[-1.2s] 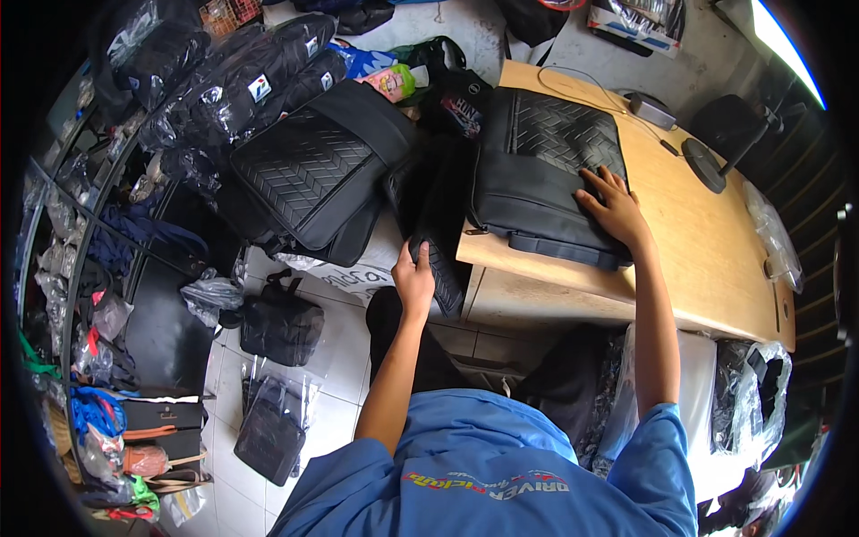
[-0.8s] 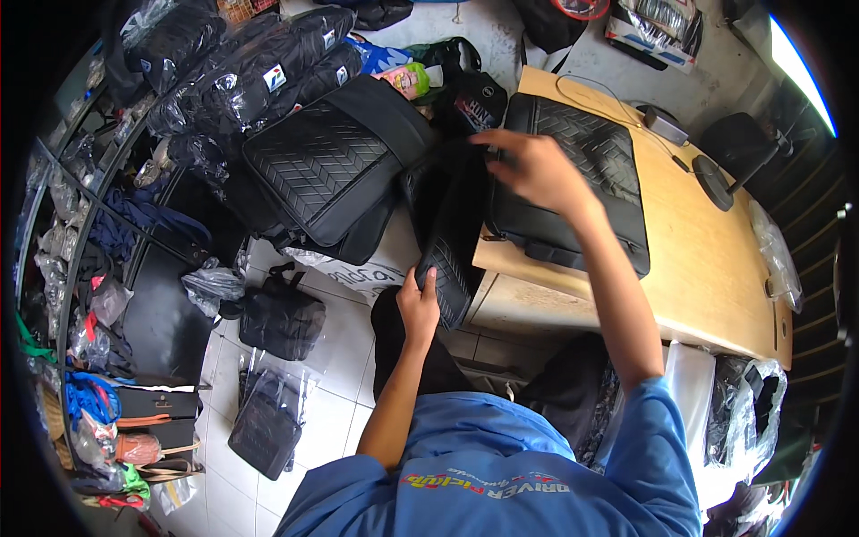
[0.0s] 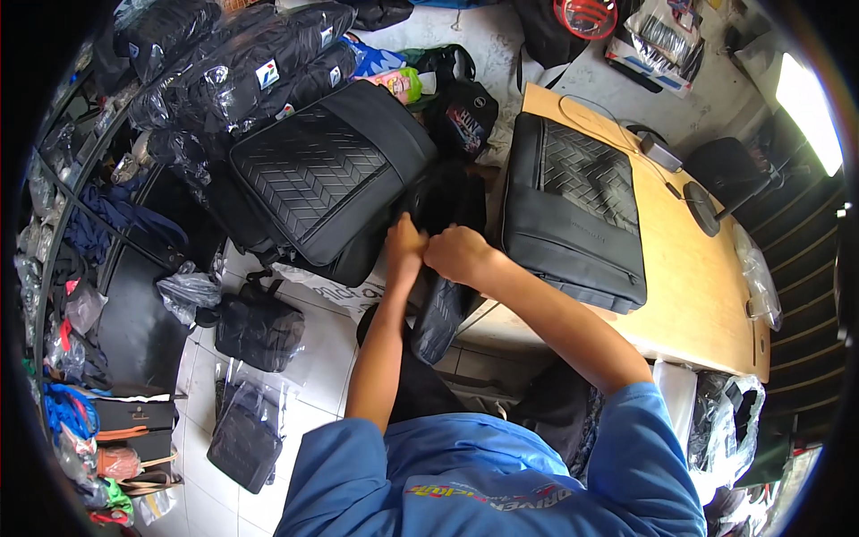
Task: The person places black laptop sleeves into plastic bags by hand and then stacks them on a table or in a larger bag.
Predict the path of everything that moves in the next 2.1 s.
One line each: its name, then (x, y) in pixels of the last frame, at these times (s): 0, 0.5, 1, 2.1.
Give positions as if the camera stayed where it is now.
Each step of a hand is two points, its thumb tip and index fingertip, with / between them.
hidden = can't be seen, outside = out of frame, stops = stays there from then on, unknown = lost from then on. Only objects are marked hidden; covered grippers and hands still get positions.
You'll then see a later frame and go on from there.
black chevron-patterned laptop sleeve: (440, 208) (413, 122) (610, 200) (592, 217)
black chevron-patterned laptop sleeve: (450, 285) (442, 252) (456, 234) (377, 218)
left hand: (426, 226)/(411, 217) (417, 263)/(407, 264) (410, 261)/(402, 253) (275, 254)/(244, 223)
right hand: (446, 263)/(443, 258) (543, 64)/(546, 54) (651, 156)/(647, 163) (522, 155)/(535, 78)

